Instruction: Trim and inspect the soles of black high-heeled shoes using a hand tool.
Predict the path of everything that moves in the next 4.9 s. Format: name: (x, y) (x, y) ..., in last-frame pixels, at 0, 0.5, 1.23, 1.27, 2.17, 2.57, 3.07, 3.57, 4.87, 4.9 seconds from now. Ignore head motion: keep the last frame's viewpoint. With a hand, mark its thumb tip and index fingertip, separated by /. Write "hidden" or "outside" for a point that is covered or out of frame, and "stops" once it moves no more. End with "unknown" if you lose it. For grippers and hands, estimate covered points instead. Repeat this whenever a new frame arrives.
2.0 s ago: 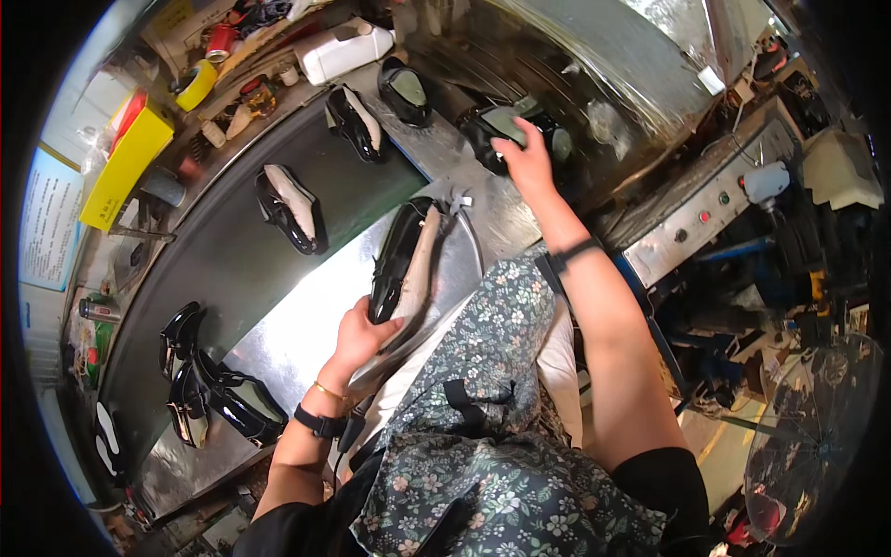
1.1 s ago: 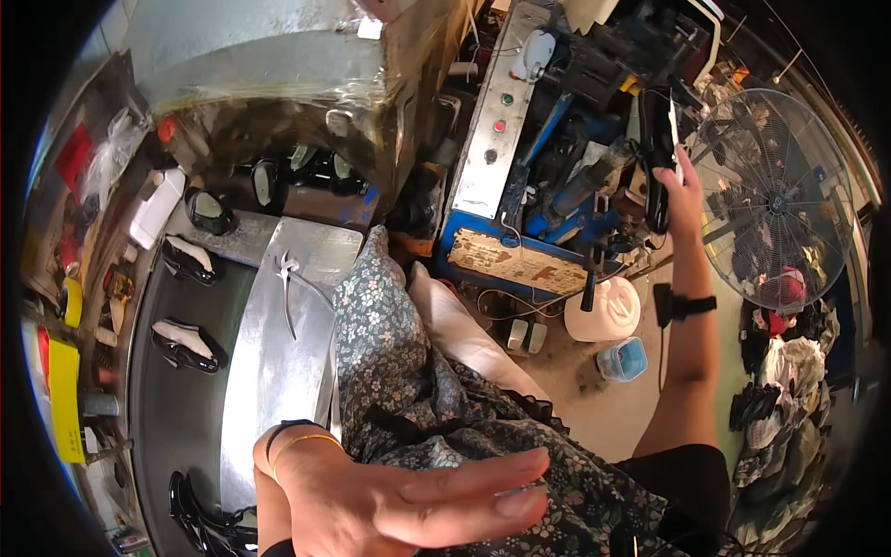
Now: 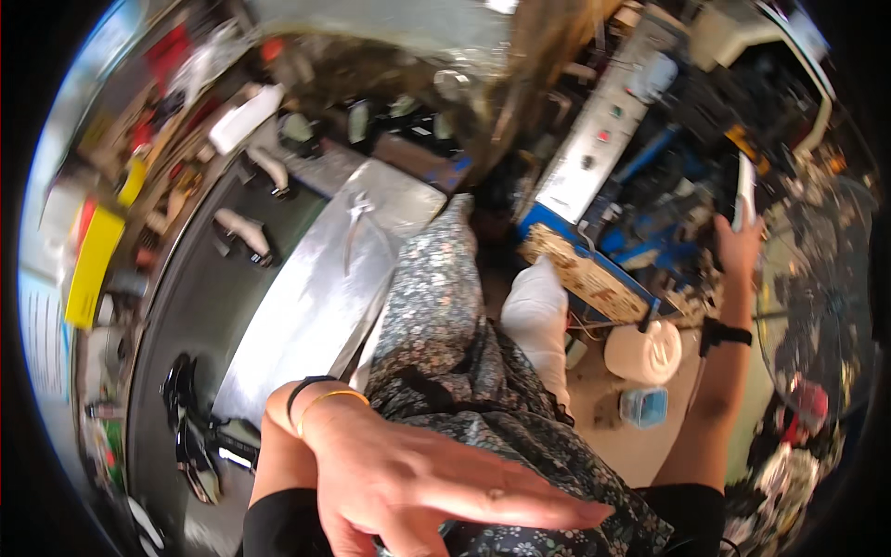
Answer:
black patent shoe with white sole: (738, 198) (728, 160) (709, 229) stops
black patent shoe with white sole: (244, 235) (244, 235) (416, 281) (421, 293) (438, 300) (432, 298) (410, 315) (425, 314) (441, 319) (440, 320)
metal lasting pliers: (358, 223) (358, 223) (358, 223) (358, 223) (358, 223) (358, 223) (359, 222) (430, 163) (455, 300) (455, 302)
left hand: outside (310, 223)/(265, 207) (405, 326)/(380, 280) (412, 317)/(381, 269) (425, 256)/(412, 238) (414, 233)/(410, 240) (400, 298)/(384, 251) (406, 283)/(403, 250) (420, 286)/(418, 260) (419, 287)/(416, 261)
right hand: (722, 218)/(746, 198) (738, 186)/(749, 169) (398, 216)/(407, 192) (397, 224)/(403, 206) (435, 238)/(443, 236) (422, 235)/(430, 235) (354, 237)/(382, 221) (439, 171)/(431, 188) (470, 328)/(469, 342) (472, 331)/(469, 346)

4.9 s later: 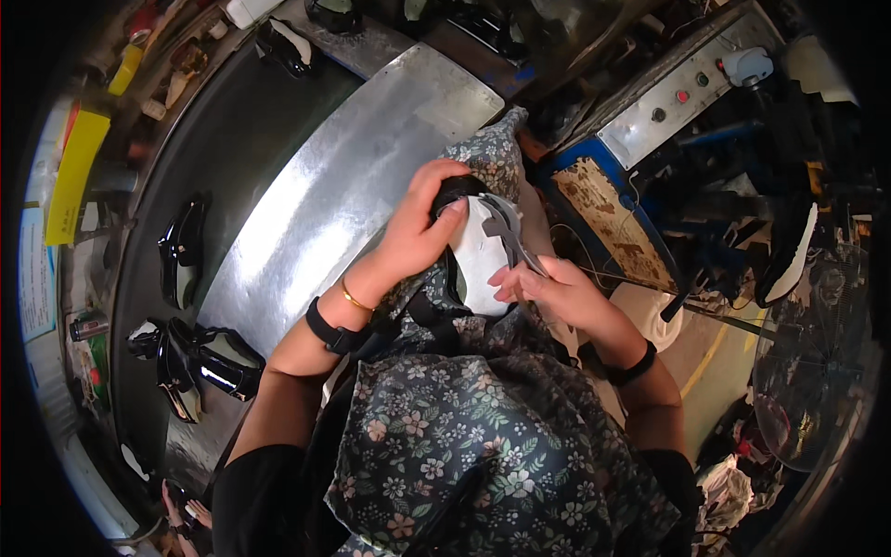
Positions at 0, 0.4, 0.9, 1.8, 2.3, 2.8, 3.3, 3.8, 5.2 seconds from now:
black patent shoe with white sole: (480, 249) (473, 245) (480, 241) (481, 246) (478, 244) (458, 225) (476, 203) (460, 304) (472, 293)
metal lasting pliers: (508, 234) (511, 121) (400, 114) (400, 114) (400, 114) (400, 114) (400, 114) (399, 110) (495, 308)
left hand: (465, 206)/(467, 174) (463, 197)/(461, 161) (471, 184)/(466, 155) (476, 186)/(476, 161) (477, 183)/(478, 160) (427, 158)/(439, 166) (456, 280)/(425, 196) (462, 328)/(452, 272) (452, 326)/(462, 264)
right hand: (518, 271)/(508, 285) (497, 150)/(501, 158) (511, 256)/(511, 237) (501, 222)/(500, 229) (510, 237)/(499, 235) (480, 209)/(480, 198) (497, 211)/(506, 182) (375, 147)/(405, 129) (504, 335)/(513, 326)

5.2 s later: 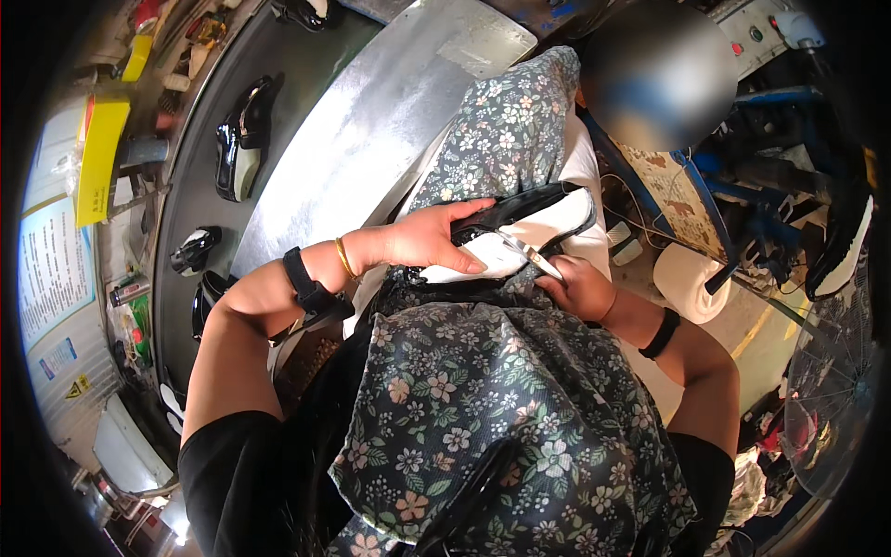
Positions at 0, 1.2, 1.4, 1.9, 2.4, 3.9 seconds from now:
black patent shoe with white sole: (504, 237) (510, 244) (509, 245) (511, 246) (511, 251) (381, 114)
metal lasting pliers: (529, 255) (546, 262) (544, 259) (549, 303) (547, 255) (443, 48)
left hand: (480, 271)/(496, 205) (518, 264)/(505, 217) (516, 261)/(506, 219) (519, 238)/(505, 216) (518, 271)/(505, 221) (386, 207)/(375, 152)
right hand: (537, 284)/(548, 276) (568, 311)/(578, 314) (562, 302)/(571, 298) (570, 340)/(574, 331) (562, 286)/(578, 292) (836, 227)/(859, 240)

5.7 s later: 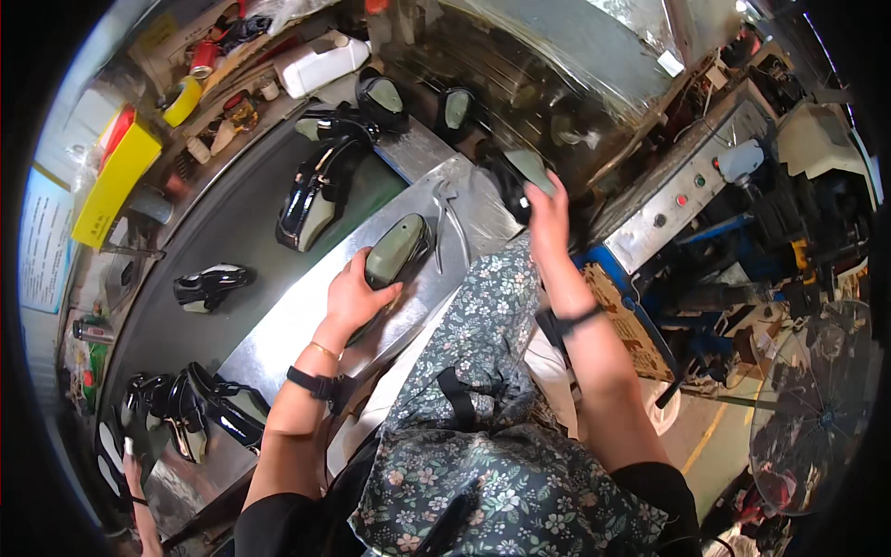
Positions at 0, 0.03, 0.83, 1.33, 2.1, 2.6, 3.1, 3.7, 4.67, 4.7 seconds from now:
black patent shoe with white sole: (519, 177) (510, 168) (514, 154) stops
black patent shoe with white sole: (390, 265) (386, 262) (792, 311) (794, 308) (790, 301) (782, 295) (785, 270) (769, 330) stops
black patent shoe with white sole: (317, 192) (317, 192) (317, 192) (317, 192) (317, 192) (317, 192) (332, 183) (487, 321) (506, 337) (505, 337)
left hand: (394, 290)/(363, 251) (395, 285)/(363, 249) (460, 343)/(465, 324) (455, 344)/(459, 328) (451, 335)/(456, 318) (419, 310)/(420, 295) (345, 158)/(320, 141) (434, 332)/(457, 309) (497, 300)/(493, 262) (500, 302)/(496, 261)
right hand: (531, 192)/(539, 176) (511, 177)/(530, 162) (764, 345)/(791, 320) (774, 344)/(796, 309) (774, 331)/(786, 296) (750, 317)/(771, 299) (755, 296)/(773, 277) (515, 241)/(520, 219) (515, 286)/(518, 277) (515, 291)/(516, 278)

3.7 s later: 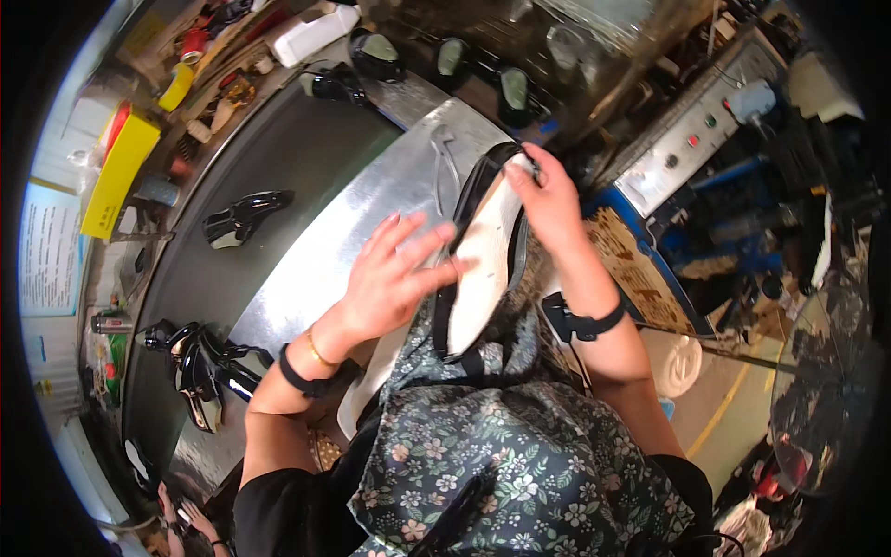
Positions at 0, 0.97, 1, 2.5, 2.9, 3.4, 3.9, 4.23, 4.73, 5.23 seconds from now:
black patent shoe with white sole: (482, 253) (502, 271) (501, 272) (491, 274) (492, 266) (520, 323) (492, 333) (496, 331) (493, 329) (489, 327)
metal lasting pliers: (444, 160) (444, 160) (444, 160) (444, 160) (444, 160) (456, 158) (596, 242) (553, 321) (522, 316) (500, 338)
left hand: (430, 272)/(450, 243) (499, 238)/(493, 198) (502, 241)/(496, 198) (462, 213)/(473, 220) (483, 279)/(467, 251) (515, 353)/(513, 292) (461, 365)/(472, 310) (469, 357)/(476, 311) (478, 355)/(475, 301) (492, 297)/(490, 312)
right hand: (515, 176)/(520, 156) (518, 224)/(522, 216) (519, 230)/(520, 218) (500, 270)/(502, 249) (500, 262)/(508, 238) (433, 193)/(452, 180) (588, 248)/(585, 252) (556, 356)/(562, 354) (545, 349)/(547, 352) (506, 367)/(518, 355)

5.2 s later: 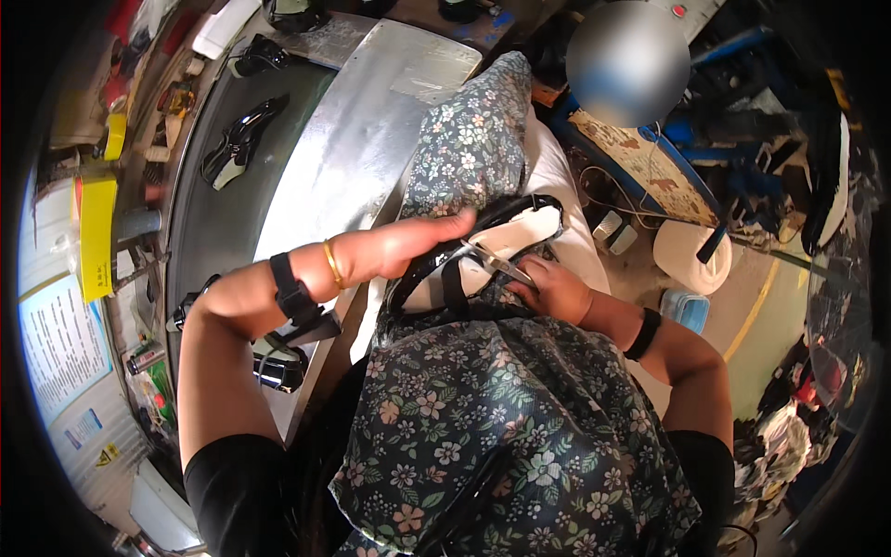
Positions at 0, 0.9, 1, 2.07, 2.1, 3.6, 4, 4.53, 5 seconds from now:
black patent shoe with white sole: (476, 255) (488, 185) (501, 173) (482, 192) (481, 190) (491, 190) (487, 195) (496, 197) (497, 200)
metal lasting pliers: (496, 262) (627, 133) (604, 116) (504, 130) (501, 136) (488, 151) (516, 166) (555, 134) (527, 158)
left hand: (474, 219)/(482, 233) (454, 232)/(441, 179) (464, 251)/(444, 182) (494, 157)/(466, 92) (493, 154)/(462, 92) (493, 161)/(474, 94) (489, 173)/(476, 103) (501, 180)/(497, 111) (501, 177)/(497, 111)
right hand: (509, 291)/(520, 276) (546, 191)/(584, 177) (529, 143)/(567, 131) (511, 176)/(517, 162) (513, 183)/(518, 164) (520, 176)/(503, 190) (537, 200)/(527, 198) (567, 182)/(555, 184) (553, 198)/(558, 201)

